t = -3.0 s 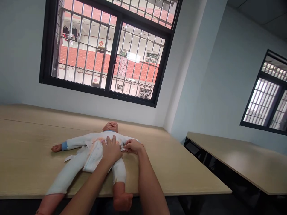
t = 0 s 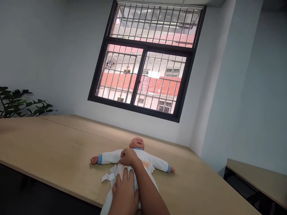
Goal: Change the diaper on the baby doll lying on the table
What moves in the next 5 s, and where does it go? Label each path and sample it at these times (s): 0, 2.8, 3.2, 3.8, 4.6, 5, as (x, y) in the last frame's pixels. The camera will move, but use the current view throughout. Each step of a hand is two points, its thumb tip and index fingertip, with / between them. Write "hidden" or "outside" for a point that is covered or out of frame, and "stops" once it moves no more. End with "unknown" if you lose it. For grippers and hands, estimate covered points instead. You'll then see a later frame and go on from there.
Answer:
white patterned diaper: (131, 175) (134, 185) (138, 187) (138, 182) stops
left hand: (132, 186)/(131, 170) (136, 169)/(140, 168) unknown
right hand: (121, 163)/(122, 161) (135, 142)/(131, 146) (135, 148)/(136, 152) (151, 162)/(154, 168) (149, 163)/(155, 171) (148, 163)/(154, 170)

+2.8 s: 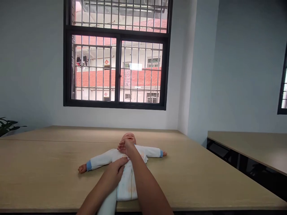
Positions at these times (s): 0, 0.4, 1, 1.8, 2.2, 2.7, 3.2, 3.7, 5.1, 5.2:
white patterned diaper: (128, 178) (132, 179) (131, 174) (131, 175) (132, 174) (131, 174) (131, 173) (130, 172) (129, 174) (129, 175)
right hand: (124, 138)/(120, 143) (124, 144)/(125, 148) (142, 153)/(146, 157) (139, 154)/(147, 159) (139, 154)/(146, 159) (143, 155)/(145, 161) (146, 154)/(146, 161) (146, 151)/(140, 157) (145, 156)/(137, 155) (144, 157)/(136, 155)

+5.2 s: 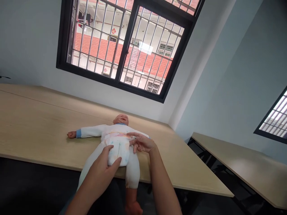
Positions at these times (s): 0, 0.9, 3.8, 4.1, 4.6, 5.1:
right hand: (136, 138)/(128, 135) (126, 142)/(126, 141) (126, 132)/(129, 133) (126, 133)/(128, 132) (123, 133)/(126, 136) (144, 134)/(130, 141)

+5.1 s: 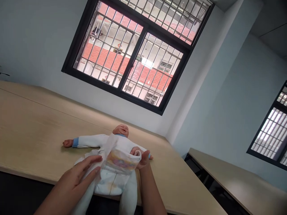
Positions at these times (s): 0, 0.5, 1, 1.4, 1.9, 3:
white patterned diaper: (115, 167) (119, 173) (125, 179) (126, 182) (127, 183) (125, 185)
left hand: (100, 167)/(102, 157) (112, 175)/(118, 178) (117, 191)/(119, 190) (119, 192)/(119, 197) (118, 190)/(120, 193) (114, 190)/(120, 194)
right hand: (147, 148)/(130, 155) (142, 145)/(125, 151) (138, 147)/(123, 150) (129, 148)/(119, 152) (127, 151)/(119, 152) (123, 152)/(118, 153)

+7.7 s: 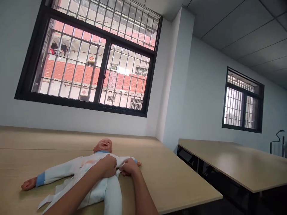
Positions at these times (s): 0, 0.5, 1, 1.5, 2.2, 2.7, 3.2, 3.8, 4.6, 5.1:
white patterned diaper: (90, 178) (90, 179) (90, 181) (90, 183) (90, 184) (91, 183) (91, 184) (93, 181) (89, 182) (92, 183)

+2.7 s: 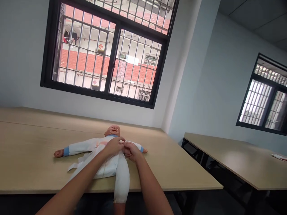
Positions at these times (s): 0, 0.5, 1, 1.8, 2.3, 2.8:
left hand: (123, 145)/(126, 143) (112, 149)/(116, 146) (81, 152)/(79, 155) unknown
right hand: (123, 144)/(123, 145) (118, 147)/(125, 151) (118, 144)/(123, 149) (82, 166)/(80, 169) (80, 161)/(90, 158) unknown

